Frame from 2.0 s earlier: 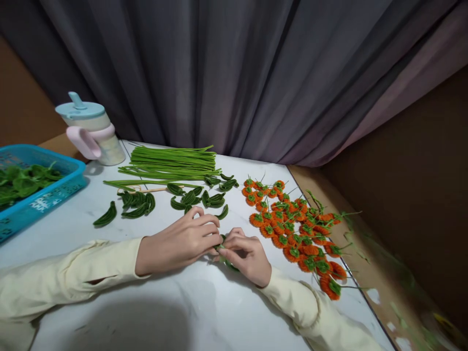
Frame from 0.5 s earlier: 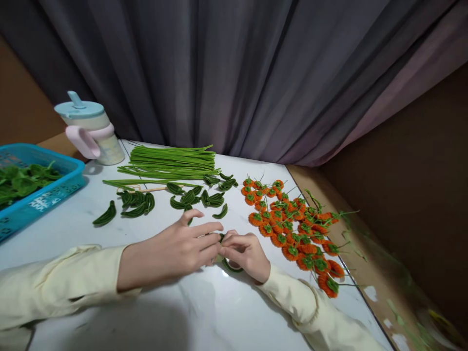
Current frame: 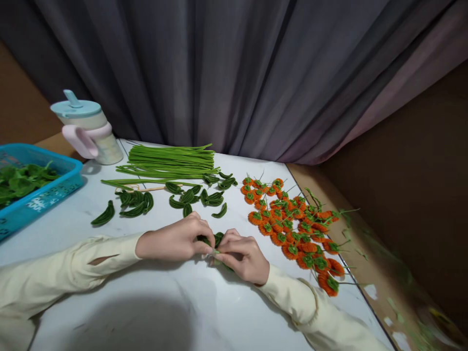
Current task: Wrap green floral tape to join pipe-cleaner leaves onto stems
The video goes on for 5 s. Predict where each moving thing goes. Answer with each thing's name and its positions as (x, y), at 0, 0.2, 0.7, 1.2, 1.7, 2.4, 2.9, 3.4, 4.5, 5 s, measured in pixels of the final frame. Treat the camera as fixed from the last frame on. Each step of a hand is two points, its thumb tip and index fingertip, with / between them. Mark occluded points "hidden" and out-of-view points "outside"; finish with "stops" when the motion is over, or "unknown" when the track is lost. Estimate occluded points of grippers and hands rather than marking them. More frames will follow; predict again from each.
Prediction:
green floral tape roll: hidden hidden hidden (227, 260) (227, 264) (229, 270) (230, 271) (229, 276) hidden hidden
green pipe-cleaner leaf: (204, 242) (202, 242) (201, 247) (200, 253) (199, 258) (195, 262) (196, 277) (195, 283) stops
left hand: (214, 249)/(211, 255) (213, 253)/(207, 263) (214, 247)/(208, 254) (211, 237)/(205, 248) (221, 233)/(212, 248) (227, 248)/(212, 267) (218, 255)/(205, 263) (214, 260)/(203, 267) (211, 258)/(204, 272) (214, 259)/(203, 274)
right hand: (215, 256)/(214, 262) (215, 260)/(213, 267) (213, 254)/(213, 260) (215, 248)/(210, 246) (217, 245)/(217, 248) (217, 259)/(215, 259) (216, 261)/(212, 263) (213, 264)/(210, 272) (218, 262)/(222, 279) (215, 263)/(222, 278)

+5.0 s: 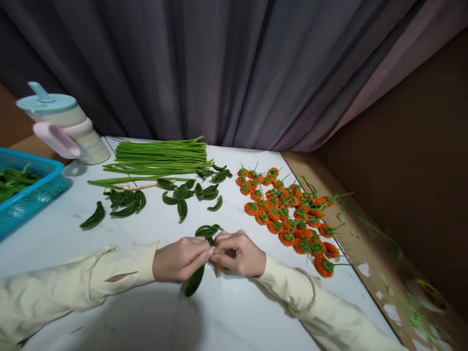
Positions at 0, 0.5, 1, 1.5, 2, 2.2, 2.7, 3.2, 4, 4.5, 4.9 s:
green floral tape roll: hidden (230, 264) (230, 263) (230, 263) (232, 288) (227, 280) (220, 269) (221, 270) (224, 270) (219, 282) (214, 290)
green pipe-cleaner leaf: (195, 280) (194, 277) (194, 282) (192, 282) (191, 264) (190, 244) (201, 238) (207, 247) (208, 253) (204, 262) (200, 270)
left hand: (210, 252)/(200, 267) (210, 251)/(201, 264) (208, 252)/(198, 265) (207, 252)/(197, 265) (204, 236)/(197, 250) (200, 221)/(201, 235) (209, 215)/(217, 226) (208, 221)/(221, 220) (211, 229)/(206, 237) (211, 240)/(199, 250) (204, 255)/(188, 266)
right hand: (212, 256)/(219, 269) (212, 256)/(210, 266) (210, 254)/(210, 267) (215, 258)/(213, 263) (223, 273)/(214, 274) (214, 254)/(198, 251) (210, 240)/(199, 243) (209, 248)/(216, 256) (206, 260)/(214, 264) (203, 269)/(213, 276) (203, 276)/(212, 286)

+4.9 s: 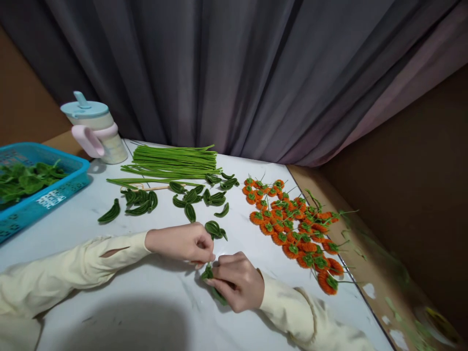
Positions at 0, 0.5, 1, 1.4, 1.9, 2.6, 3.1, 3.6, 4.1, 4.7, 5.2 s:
green floral tape roll: (220, 293) (228, 275) (234, 275) (232, 277) (232, 278) (232, 280) (230, 279) (228, 283) (222, 283) (223, 280) (228, 281)
green pipe-cleaner leaf: (208, 273) (197, 198) (208, 203) (214, 206) stops
left hand: (212, 258)/(197, 267) (204, 199)/(196, 205) (212, 210)/(204, 207) (226, 253)/(228, 253) (226, 252)/(220, 260) (227, 252)/(230, 252) (227, 250)/(219, 257) (194, 236)/(179, 248) (106, 223)/(86, 250) (192, 197)/(190, 196) (202, 197)/(207, 194)
right hand: (211, 279)/(218, 289) (223, 264)/(217, 237) (227, 253)/(233, 266) (224, 258)/(233, 268) (224, 260)/(228, 267) (223, 260)/(232, 269) (222, 262)/(229, 274) (221, 266)/(228, 281) (213, 264)/(207, 271) (218, 262)/(206, 263) (216, 261)/(210, 263)

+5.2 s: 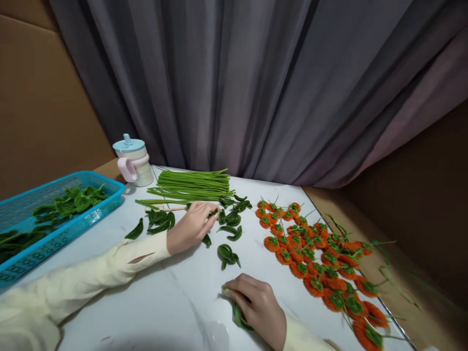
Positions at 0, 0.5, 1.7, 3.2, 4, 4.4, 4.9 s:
green floral tape roll: (241, 314) (242, 304) (242, 291) (240, 293) stops
green pipe-cleaner leaf: (213, 213) (213, 218) (220, 263) hidden hidden hidden hidden
green pipe-cleaner leaf: (206, 239) hidden (194, 290) (196, 294) stops
left hand: (216, 219)/(220, 216) (220, 230)/(223, 233) (219, 265)/(230, 267) (221, 265)/(232, 267) (227, 269)/(235, 264) (218, 263)/(231, 267) (224, 263)/(231, 265)
right hand: (228, 288)/(223, 291) (231, 279)/(226, 283) (234, 267)/(236, 283) (236, 271)/(236, 281) (236, 269)/(235, 277) (236, 272)/(236, 269) (235, 275)/(234, 268)

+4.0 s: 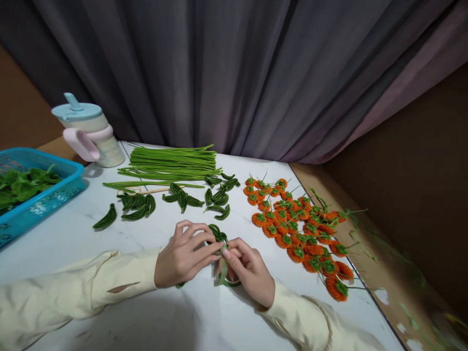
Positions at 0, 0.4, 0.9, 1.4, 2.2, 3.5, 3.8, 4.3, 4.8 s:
green floral tape roll: (228, 273) (228, 274) (227, 275) (228, 275) (229, 272) (228, 258) (228, 257) (226, 257) (225, 263)
green pipe-cleaner leaf: hidden hidden hidden (208, 243) (212, 250) (207, 275) (208, 266) (216, 264) (209, 254)
green pipe-cleaner leaf: (181, 284) (181, 284) (181, 284) (181, 284) (177, 280) (166, 298) stops
left hand: (215, 251)/(223, 245) (204, 246)/(219, 248) (211, 246)/(219, 247) (212, 242)/(216, 249) (216, 244)/(217, 249) (218, 272)/(217, 275) (224, 258)/(220, 258) (218, 261)/(222, 261) (216, 260)/(219, 262)
right hand: (224, 250)/(223, 257) (224, 253)/(224, 249) (223, 255)/(222, 248) (221, 253)/(222, 248) (221, 254)/(225, 249) (227, 270)/(217, 270) (229, 265)/(222, 270) (229, 263)/(224, 273) (226, 260)/(222, 266)

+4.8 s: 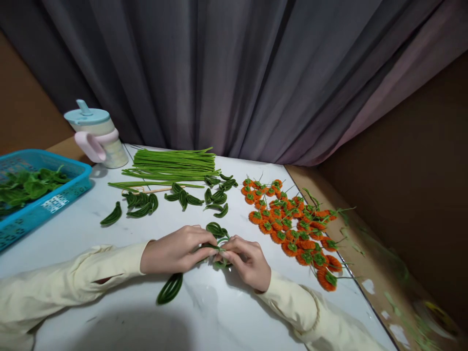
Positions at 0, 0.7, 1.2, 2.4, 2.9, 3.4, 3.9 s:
green floral tape roll: (223, 253) (223, 255) (224, 258) (224, 266) (224, 270) stops
left hand: (216, 250)/(218, 253) (218, 248)/(222, 245) (214, 245)/(219, 244) (210, 248)/(218, 244) (205, 252)/(216, 250) (202, 258)/(219, 255) (202, 255)/(219, 256)
right hand: (224, 250)/(221, 256) (221, 247)/(225, 255) (222, 246)/(225, 242) (221, 253)/(220, 250) (218, 257)/(218, 255) (219, 262)/(222, 254) (219, 262)/(220, 257)

